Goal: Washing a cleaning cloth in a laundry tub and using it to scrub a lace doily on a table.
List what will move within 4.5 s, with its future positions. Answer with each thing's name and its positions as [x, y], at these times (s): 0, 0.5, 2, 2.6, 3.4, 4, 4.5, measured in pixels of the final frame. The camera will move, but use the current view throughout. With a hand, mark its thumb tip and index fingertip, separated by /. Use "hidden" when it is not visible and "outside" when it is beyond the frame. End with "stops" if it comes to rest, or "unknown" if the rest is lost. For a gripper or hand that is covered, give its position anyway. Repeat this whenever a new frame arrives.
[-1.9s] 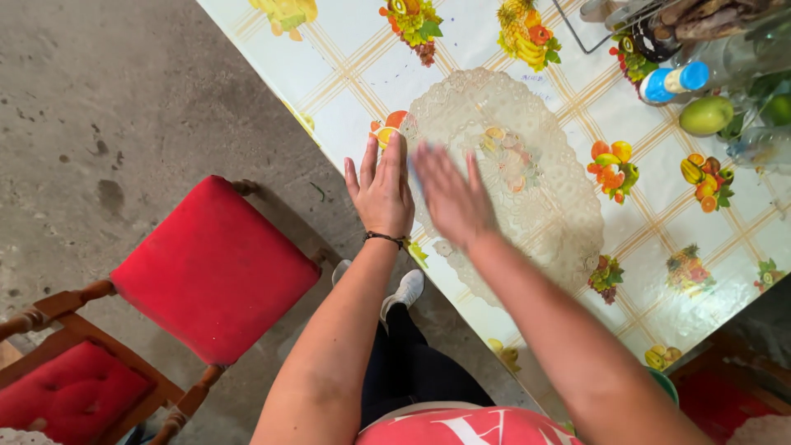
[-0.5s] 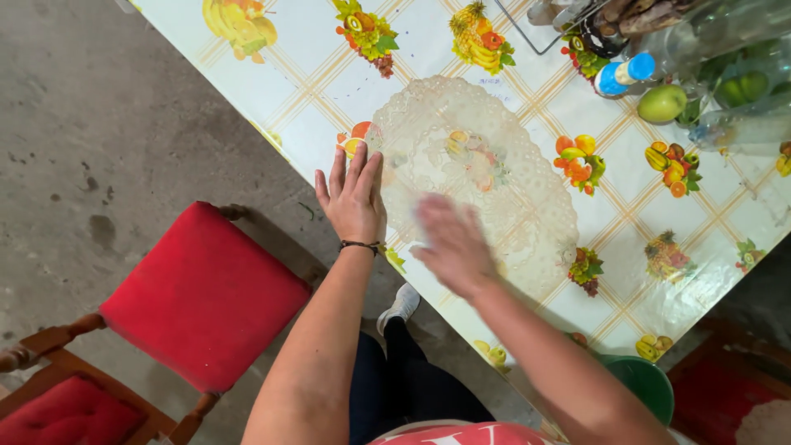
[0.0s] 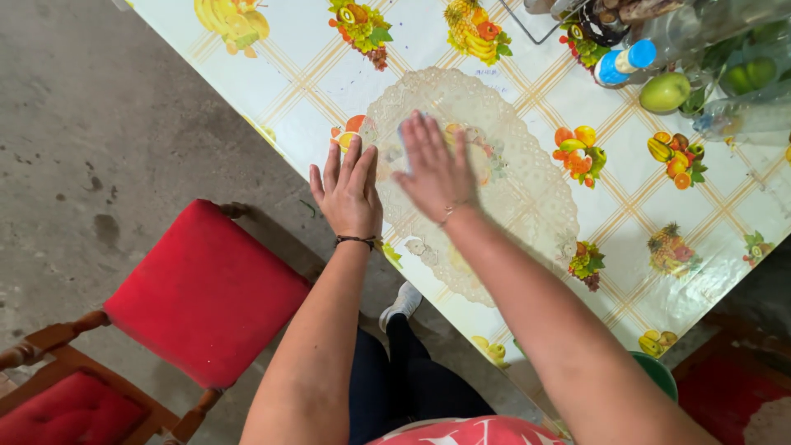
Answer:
small grey-blue scrubbing cloth: [418, 131] [435, 204] [539, 276] [499, 244] [476, 186] [499, 185] [487, 260]
left hand: [372, 167]/[373, 151] [372, 172]/[378, 150] [369, 175]/[381, 150] [368, 174]/[378, 148] [366, 174]/[378, 148] [370, 170]/[379, 144] [386, 152]/[361, 132]
right hand: [399, 168]/[417, 116] [417, 247]/[429, 197] [489, 287]/[542, 265] [473, 276]/[487, 233] [431, 226]/[466, 177] [456, 213]/[497, 173] [478, 285]/[477, 254]

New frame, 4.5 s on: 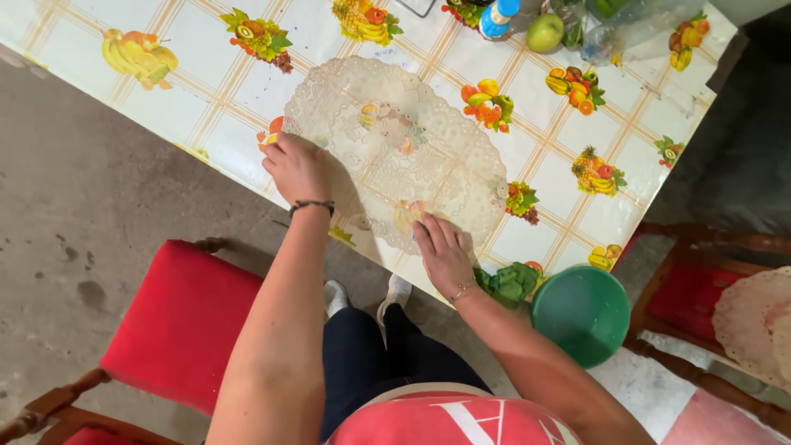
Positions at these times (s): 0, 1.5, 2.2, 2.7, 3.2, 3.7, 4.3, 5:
oval cream lace doily: [393, 156] [373, 171] [384, 161] stops
small grey-blue scrubbing cloth: [428, 226] [462, 229] [436, 184] [382, 149] [368, 113] [353, 92] [282, 105] [321, 92]
left hand: [314, 150]/[284, 137] [402, 249]/[405, 228] [291, 166]/[272, 141] [290, 167]/[271, 137] [290, 169]/[269, 135] [285, 164]/[266, 134] [283, 156]/[267, 134] [286, 157]/[268, 134]
right hand: [427, 251]/[416, 223] [463, 226]/[464, 196] [411, 217]/[439, 170] [366, 189]/[377, 139] [354, 152]/[365, 98] [344, 129]/[351, 76] [290, 139]/[276, 91] [314, 131]/[318, 87]

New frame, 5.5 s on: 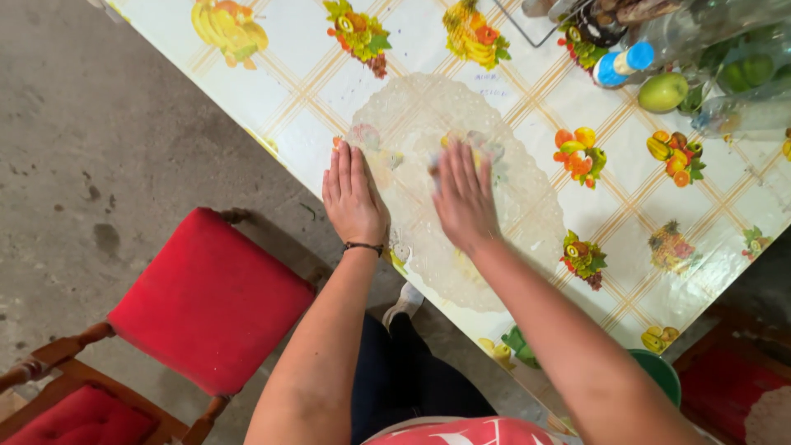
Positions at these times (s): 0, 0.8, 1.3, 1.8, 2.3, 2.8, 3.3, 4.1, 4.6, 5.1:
small grey-blue scrubbing cloth: [446, 161] [450, 201] [447, 196] [499, 185] [551, 254] [516, 267] [533, 245] [540, 256] [552, 238] [453, 261]
right hand: [435, 192]/[448, 148] [429, 236]/[446, 194] [427, 228]/[446, 184] [462, 212]/[501, 173] [516, 265]/[565, 245] [501, 280]/[504, 263] [491, 261]/[537, 235] [498, 272]/[547, 248] [515, 251]/[551, 234] [425, 304]/[453, 259]

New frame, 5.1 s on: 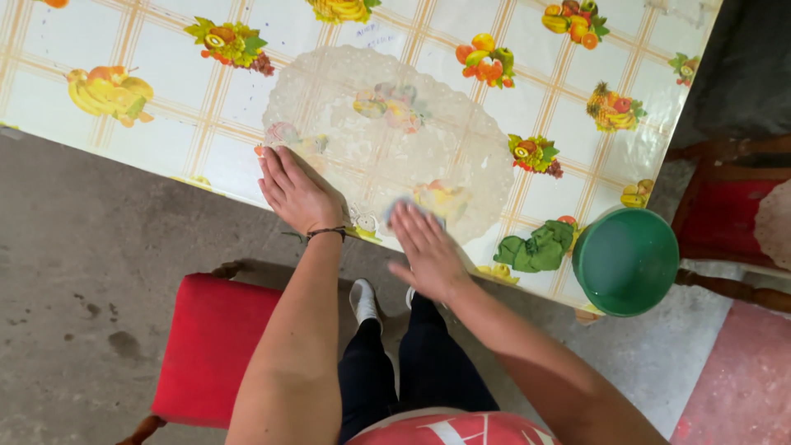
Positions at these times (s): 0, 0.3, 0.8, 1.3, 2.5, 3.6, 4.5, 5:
small grey-blue scrubbing cloth: [403, 215] [424, 165] [388, 179] [337, 195] [265, 112] [365, 99] [301, 137] [361, 79]
left hand: [303, 172]/[278, 146] [298, 172]/[277, 147] [297, 173]/[276, 146] [280, 164]/[262, 142] [281, 161]/[262, 137] [281, 158]/[265, 138] stops
right hand: [394, 265]/[402, 214] [409, 210]/[419, 160] [385, 224]/[380, 177] [351, 237]/[328, 196] [286, 151]/[259, 105] [367, 75]/[364, 76] [313, 146]/[296, 109] [370, 109]/[362, 65]

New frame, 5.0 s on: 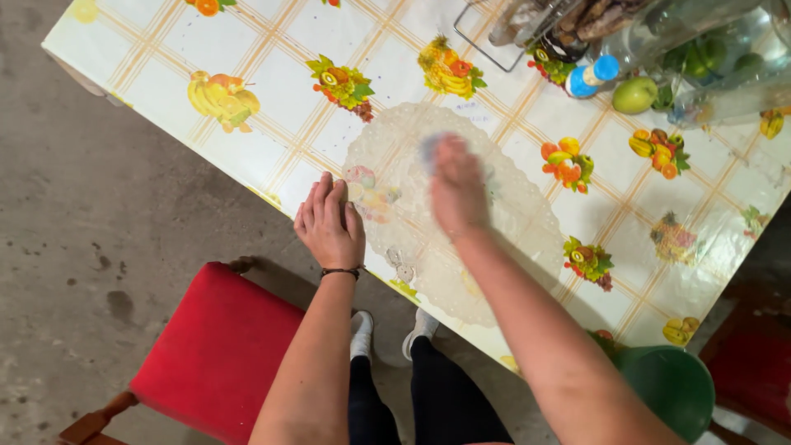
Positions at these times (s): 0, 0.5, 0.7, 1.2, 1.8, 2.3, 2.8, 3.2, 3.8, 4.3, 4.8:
oval cream lace doily: [452, 213] [452, 213] [444, 218] [445, 214] [498, 213] [447, 238] [458, 233] stops
small grey-blue scrubbing cloth: [438, 152] [487, 277] [495, 307] [519, 329] [568, 345] [525, 286] [500, 240] [455, 250] [397, 159] [476, 162] [513, 204]
left hand: [348, 206]/[341, 185] [352, 207]/[344, 188] [367, 211]/[336, 187] [365, 183]/[355, 164] [534, 328]/[568, 321] [405, 282]/[399, 248] [372, 269]/[354, 209] [372, 267]/[351, 207] [374, 263]/[330, 198] stops
right hand: [439, 180]/[442, 141] [488, 296]/[490, 277] [497, 326]/[500, 309] [525, 337]/[521, 332] [587, 353]/[574, 344] [527, 296]/[535, 268] [479, 272]/[487, 237] [439, 291]/[438, 246] [370, 188]/[388, 148] [429, 179]/[466, 147] [479, 225]/[510, 192]

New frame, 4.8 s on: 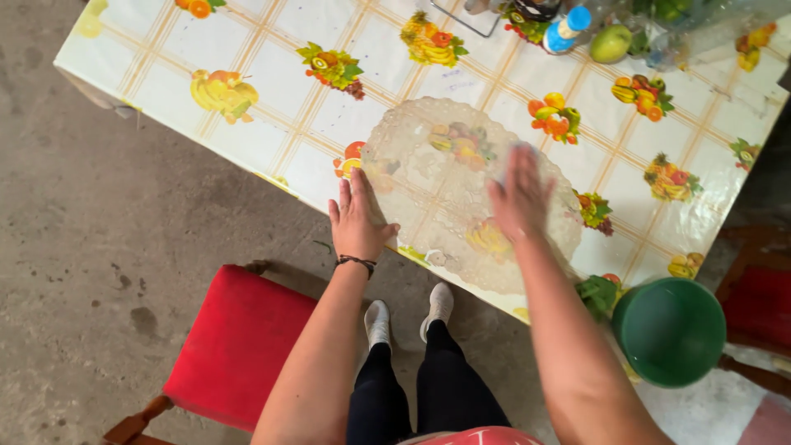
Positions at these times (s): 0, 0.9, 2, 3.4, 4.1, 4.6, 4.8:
small grey-blue scrubbing cloth: [522, 158] [467, 255] [554, 256] [469, 181] [412, 231] [407, 226] [386, 204]
right hand: [491, 183]/[517, 148] [451, 293]/[460, 253] [528, 275]/[554, 251] [450, 217]/[467, 176] [427, 257]/[408, 231] [422, 251]/[402, 228] [402, 228]/[383, 205]

